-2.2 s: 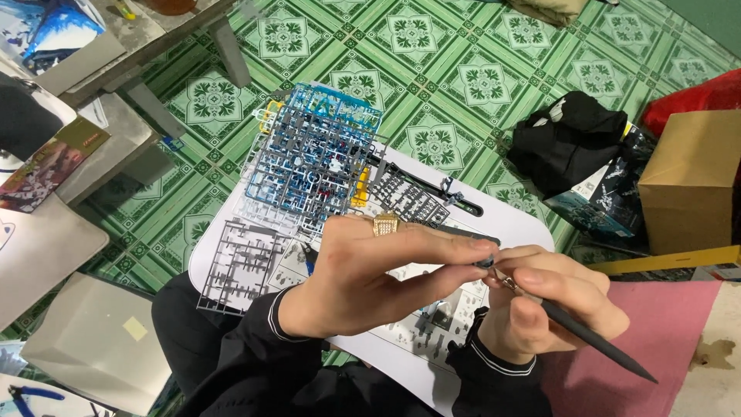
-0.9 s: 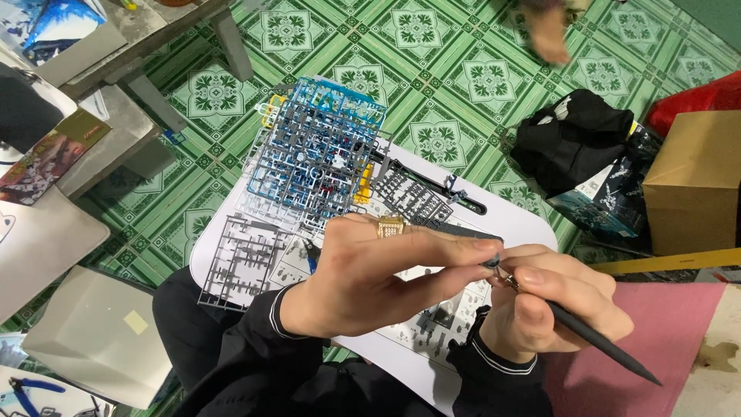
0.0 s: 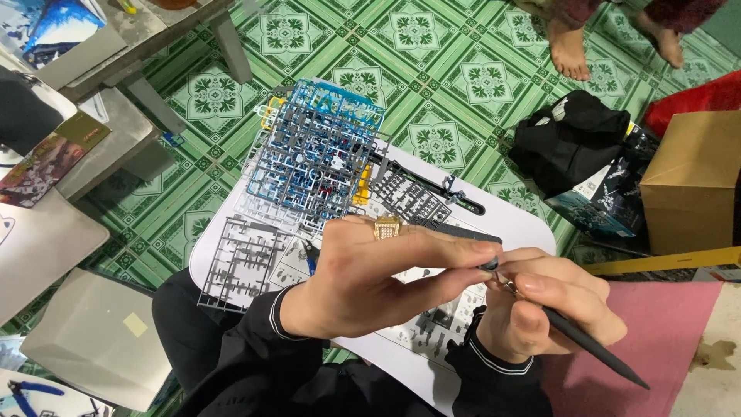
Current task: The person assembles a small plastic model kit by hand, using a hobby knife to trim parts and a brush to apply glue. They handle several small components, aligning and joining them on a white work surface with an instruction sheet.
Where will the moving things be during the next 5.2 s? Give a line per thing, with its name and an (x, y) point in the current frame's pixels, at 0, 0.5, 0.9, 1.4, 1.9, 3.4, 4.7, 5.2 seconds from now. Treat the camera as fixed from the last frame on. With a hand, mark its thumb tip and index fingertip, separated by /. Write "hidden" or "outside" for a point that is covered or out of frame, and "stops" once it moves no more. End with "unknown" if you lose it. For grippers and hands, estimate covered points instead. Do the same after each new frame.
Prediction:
black hobby knife: (572, 331) (573, 331) (571, 331) (574, 331) (574, 332) (573, 337) (572, 306) (569, 300)
right hand: (525, 309)/(530, 286) (527, 311)/(532, 285) (526, 314)/(529, 284) (525, 314)/(529, 287) (528, 313)/(531, 289) (550, 323)/(545, 273) (508, 274)/(537, 254) (506, 267)/(534, 248)

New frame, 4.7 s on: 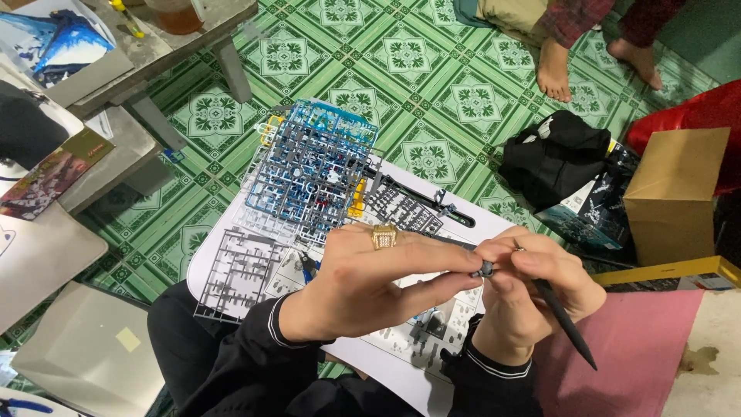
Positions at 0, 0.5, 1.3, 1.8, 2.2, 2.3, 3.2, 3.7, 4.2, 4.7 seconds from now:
black hobby knife: (556, 308) (553, 303) (554, 299) (556, 309) (557, 300) (558, 300) (462, 291) (432, 333) (426, 338) (408, 330)
small gray-blue plastic part: (486, 269) (486, 265) (481, 255) (480, 268) (482, 266) (481, 266) (406, 264) (388, 303) hidden hidden
left hand: (468, 280)/(469, 266) (464, 278)/(472, 268) (466, 273)/(469, 262) (461, 280)/(468, 270) (469, 279)/(467, 270) (469, 279)/(468, 268) (394, 271)/(398, 259) (377, 304)/(385, 299) (367, 299)/(372, 296) (307, 344)/(307, 336)
right hand: (497, 279)/(523, 260) (495, 273)/(520, 254) (493, 267)/(519, 245) (488, 276)/(513, 254) (496, 271)/(510, 250) (495, 270)/(510, 250) (409, 270)/(413, 247) (390, 306)/(392, 295) (396, 299)/(399, 290) (414, 311)/(397, 289)

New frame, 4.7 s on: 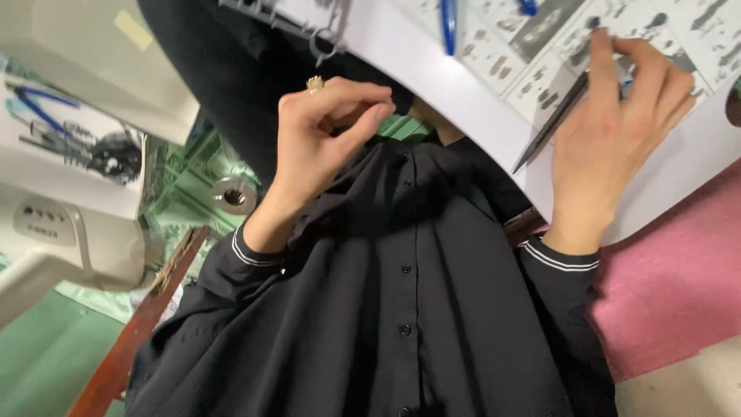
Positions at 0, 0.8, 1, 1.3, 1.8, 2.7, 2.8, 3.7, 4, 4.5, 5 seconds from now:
black hobby knife: (557, 116) (600, 43) stops
left hand: (387, 110)/(390, 94) (302, 145)/(306, 131) (302, 139)/(304, 124) (301, 134)/(305, 120) (89, 205)/(82, 194) (181, 120)/(175, 119) (174, 121)/(158, 116) (3, 173)/(7, 161) (299, 178)/(313, 168) (566, 117)/(593, 110) outside
right hand: (598, 84)/(592, 26) (377, 102)/(393, 72) (371, 106)/(382, 85) (361, 124)/(370, 102) (369, 133)/(372, 111) (337, 171)/(337, 150) (346, 174)/(348, 152) (320, 213)/(318, 196) (353, 199)/(342, 151) (524, 139)/(529, 129) (592, 121)/(599, 105)

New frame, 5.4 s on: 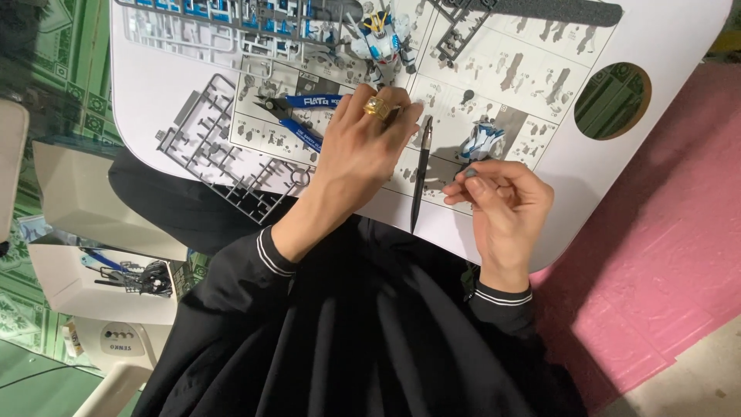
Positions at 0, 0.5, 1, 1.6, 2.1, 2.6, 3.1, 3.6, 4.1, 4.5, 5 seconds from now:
small gray-blue plastic part: (470, 173) (457, 183) (426, 186) (420, 199) (425, 184) (419, 188) (419, 196) (413, 204) (411, 203) (419, 212) hidden
small gray plastic joint piece: hidden (428, 178) (397, 193) (416, 198) (421, 186) (417, 187) (417, 195) (411, 203) (408, 203) (417, 212) hidden
left hand: (418, 113)/(420, 106) (418, 191)/(431, 171) (393, 211)/(399, 181) (390, 218)/(390, 195) (403, 206)/(404, 184) (405, 199)/(408, 185) (407, 209)/(401, 200) (402, 219)/(401, 207) (399, 213)/(396, 206) (414, 224)/(416, 202) (273, 192)/(283, 178)
right hand: (472, 180)/(474, 167) (466, 187)/(457, 176) (429, 194)/(432, 182) (438, 202)/(443, 192) (436, 189)/(440, 182) (428, 192)/(429, 191) (429, 200)/(434, 204) (423, 207)/(431, 216) (422, 206)/(421, 215) (430, 200)/(428, 213) (431, 157)/(451, 138)

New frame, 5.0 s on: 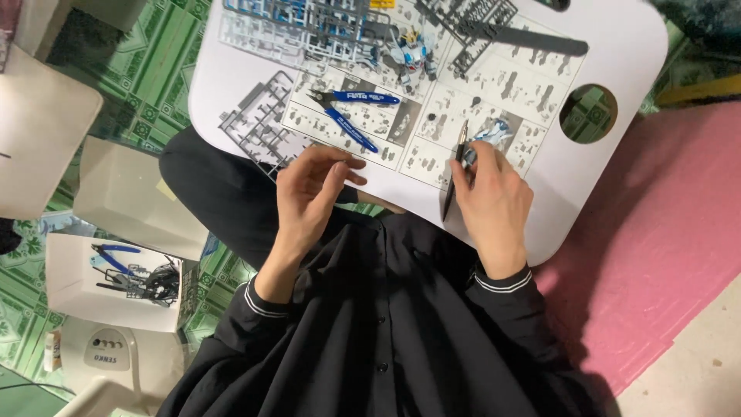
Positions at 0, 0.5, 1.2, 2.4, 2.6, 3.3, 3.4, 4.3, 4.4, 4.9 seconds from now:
black hobby knife: (455, 171) (455, 170) outside outside outside outside outside outside outside outside
small gray-blue plastic part: hidden hidden (620, 20) outside outside outside outside outside stops
left hand: (344, 165)/(351, 156) (316, 170)/(322, 158) (578, 70)/outside (677, 73)/(736, 13) (677, 82)/(728, 25) (680, 91)/(726, 22) (685, 83)/(732, 12) (686, 94)/(730, 33) (689, 97)/(734, 37) (690, 94)/(737, 27)
right hand: (456, 160)/(472, 146) (452, 168)/(439, 156) outside outside outside outside outside outside outside outside

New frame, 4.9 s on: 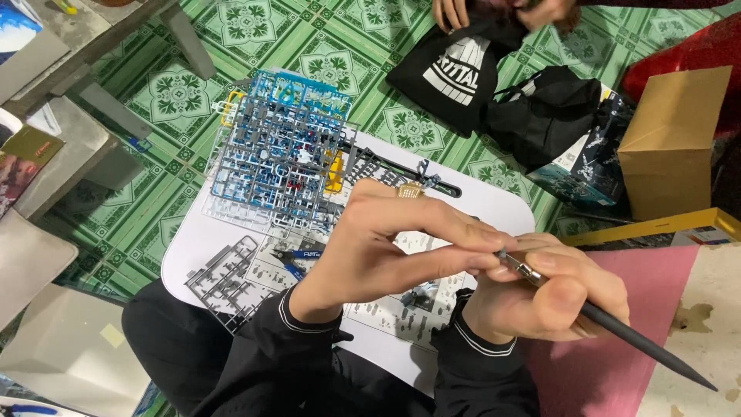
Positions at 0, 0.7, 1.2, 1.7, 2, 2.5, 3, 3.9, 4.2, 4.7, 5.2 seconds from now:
black hobby knife: (606, 321) (603, 320) (601, 316) (601, 315) (599, 313) (600, 312) (594, 319) (581, 326) (582, 326) (576, 334) (575, 335)
left hand: (487, 274)/(489, 251) (487, 270)/(486, 251) (482, 270)/(485, 248) (485, 267)/(487, 248) (485, 267)/(488, 248) (487, 269)/(490, 250) (487, 271)/(488, 252) (473, 270)/(471, 258) stops
right hand: (579, 278)/(554, 262) (579, 282)/(556, 265) (573, 273)/(549, 263) (571, 272)/(549, 262) (569, 272)/(549, 262) (575, 277)/(549, 261) (568, 284)/(547, 265) (550, 281)/(537, 265) (551, 288)/(537, 265) (547, 308)/(540, 269) (545, 300)/(540, 269)

